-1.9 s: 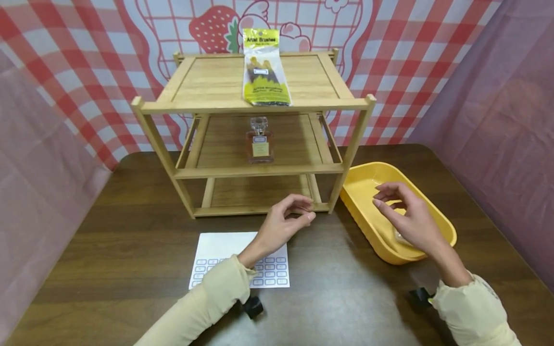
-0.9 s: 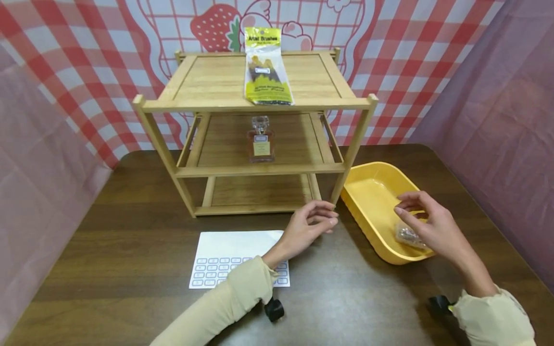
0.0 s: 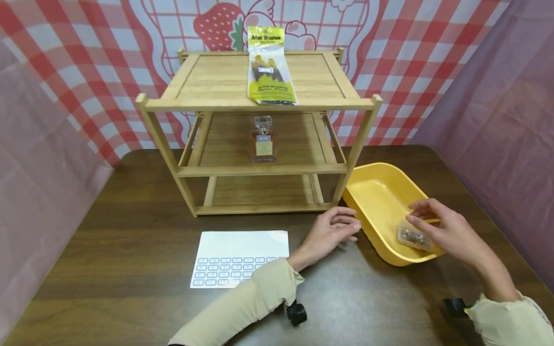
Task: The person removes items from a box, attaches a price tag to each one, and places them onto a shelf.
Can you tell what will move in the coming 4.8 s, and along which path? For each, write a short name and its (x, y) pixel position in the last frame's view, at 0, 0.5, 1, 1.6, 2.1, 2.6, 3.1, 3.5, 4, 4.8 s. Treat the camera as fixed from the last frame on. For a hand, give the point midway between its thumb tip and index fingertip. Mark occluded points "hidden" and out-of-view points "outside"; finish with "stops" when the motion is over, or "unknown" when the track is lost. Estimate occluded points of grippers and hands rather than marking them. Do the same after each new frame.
small clear plastic box of metal pins: (415, 236) (415, 236) (415, 236) (415, 236) (415, 236) (415, 235) (410, 235) (408, 234) (409, 234) (404, 235)
left hand: (362, 219) (366, 221) (368, 222) (370, 221) stops
right hand: (413, 214) (414, 215) (414, 217) (415, 220) (415, 221) (415, 226) (409, 236) (407, 231) (406, 231) (401, 227)

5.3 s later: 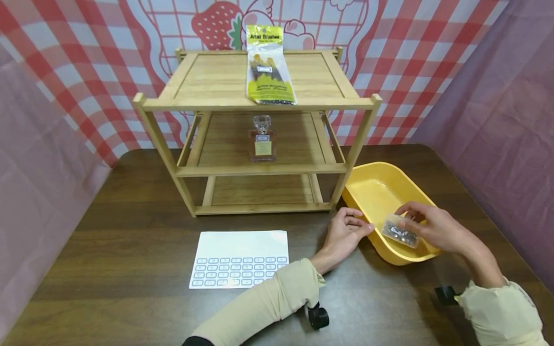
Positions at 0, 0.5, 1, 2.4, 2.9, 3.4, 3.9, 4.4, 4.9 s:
small clear plastic box of metal pins: (401, 232) (402, 225) (402, 220) (369, 223) (357, 223) (344, 227) (334, 234) (323, 237) (317, 239)
left hand: (372, 220) (371, 220) (356, 216) (298, 212) (283, 212) (267, 214) (257, 213) (248, 214) (240, 215)
right hand: (401, 220) (405, 214) (406, 209) (373, 213) (361, 213) (347, 217) (335, 225) (323, 227) (317, 229)

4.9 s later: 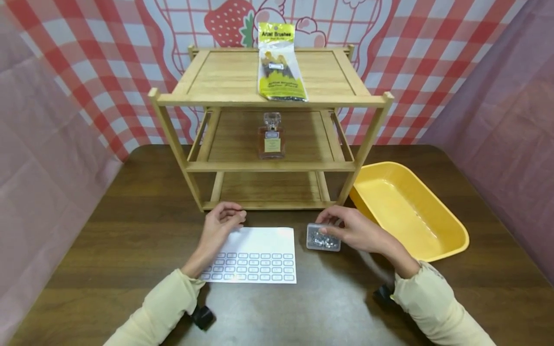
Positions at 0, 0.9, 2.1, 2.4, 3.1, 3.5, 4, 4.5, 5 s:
left hand: (248, 211) (244, 211) (240, 210) (239, 210) (226, 209) (223, 217) (220, 223) (220, 229) (220, 231)
right hand: (324, 227) (321, 222) (318, 221) (318, 222) (311, 220) (304, 222) (295, 226) (289, 231) (290, 232)

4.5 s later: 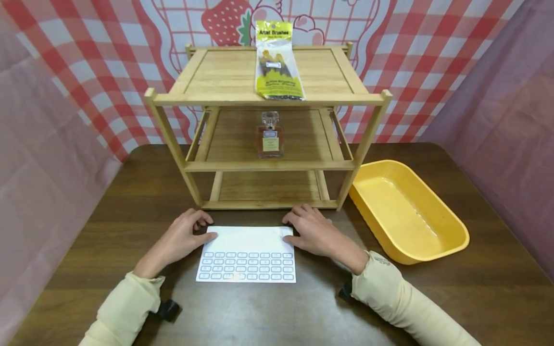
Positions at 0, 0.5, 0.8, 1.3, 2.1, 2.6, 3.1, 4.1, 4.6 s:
white sheet of blue-bordered labels: (248, 253) (248, 253) (248, 254) (247, 252) (247, 244) (248, 237) (255, 234) (283, 228) (285, 227)
small blue-bordered price sticker: (209, 255) (208, 255) (209, 256) (208, 256) (208, 247) (208, 241) (211, 237) (242, 233) (251, 235)
left hand: (220, 228) (219, 231) (219, 231) (217, 232) (215, 223) (214, 214) (220, 211) (250, 223) (260, 221)
right hand: (289, 230) (289, 231) (289, 232) (290, 230) (287, 218) (292, 213) (299, 210) (326, 198) (312, 202)

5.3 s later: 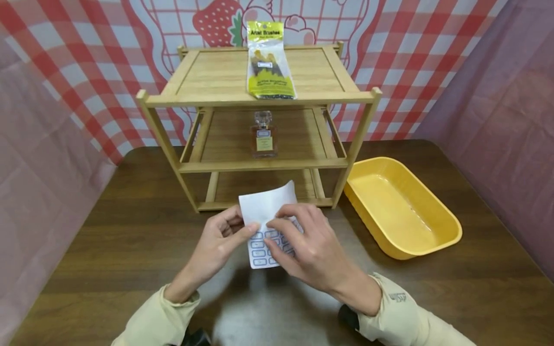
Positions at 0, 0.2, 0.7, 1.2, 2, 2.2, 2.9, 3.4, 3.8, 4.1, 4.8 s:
white sheet of blue-bordered labels: (276, 229) (278, 229) (278, 230) (276, 223) (277, 223) (277, 225) (278, 230) (264, 233) (250, 238) (250, 238) (246, 243)
small blue-bordered price sticker: (257, 235) (258, 235) (264, 233) (265, 231) (264, 232) (262, 234) (263, 236) (282, 221) (290, 215) stops
left hand: (264, 220) (267, 219) (267, 222) (267, 216) (267, 216) (267, 217) (264, 214) (243, 220) (224, 225) (221, 230) (214, 235)
right hand: (275, 230) (270, 233) (272, 230) (274, 233) (276, 229) (274, 233) (278, 235) (297, 220) (304, 216) stops

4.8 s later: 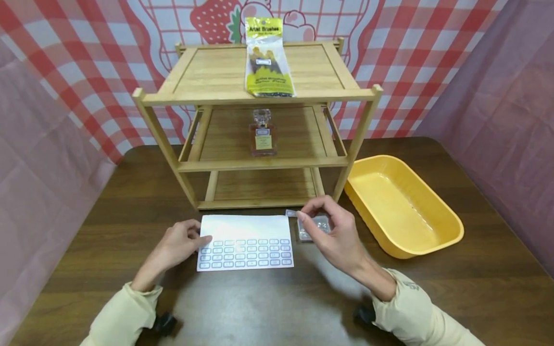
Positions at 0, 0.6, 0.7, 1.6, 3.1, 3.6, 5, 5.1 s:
small blue-bordered price sticker: (293, 213) (292, 214) (291, 214) (289, 217) (286, 224) (297, 224) (311, 228) (311, 228)
left hand: (213, 234) (213, 234) (213, 234) (219, 225) (287, 222) (297, 221) (312, 225) (312, 225)

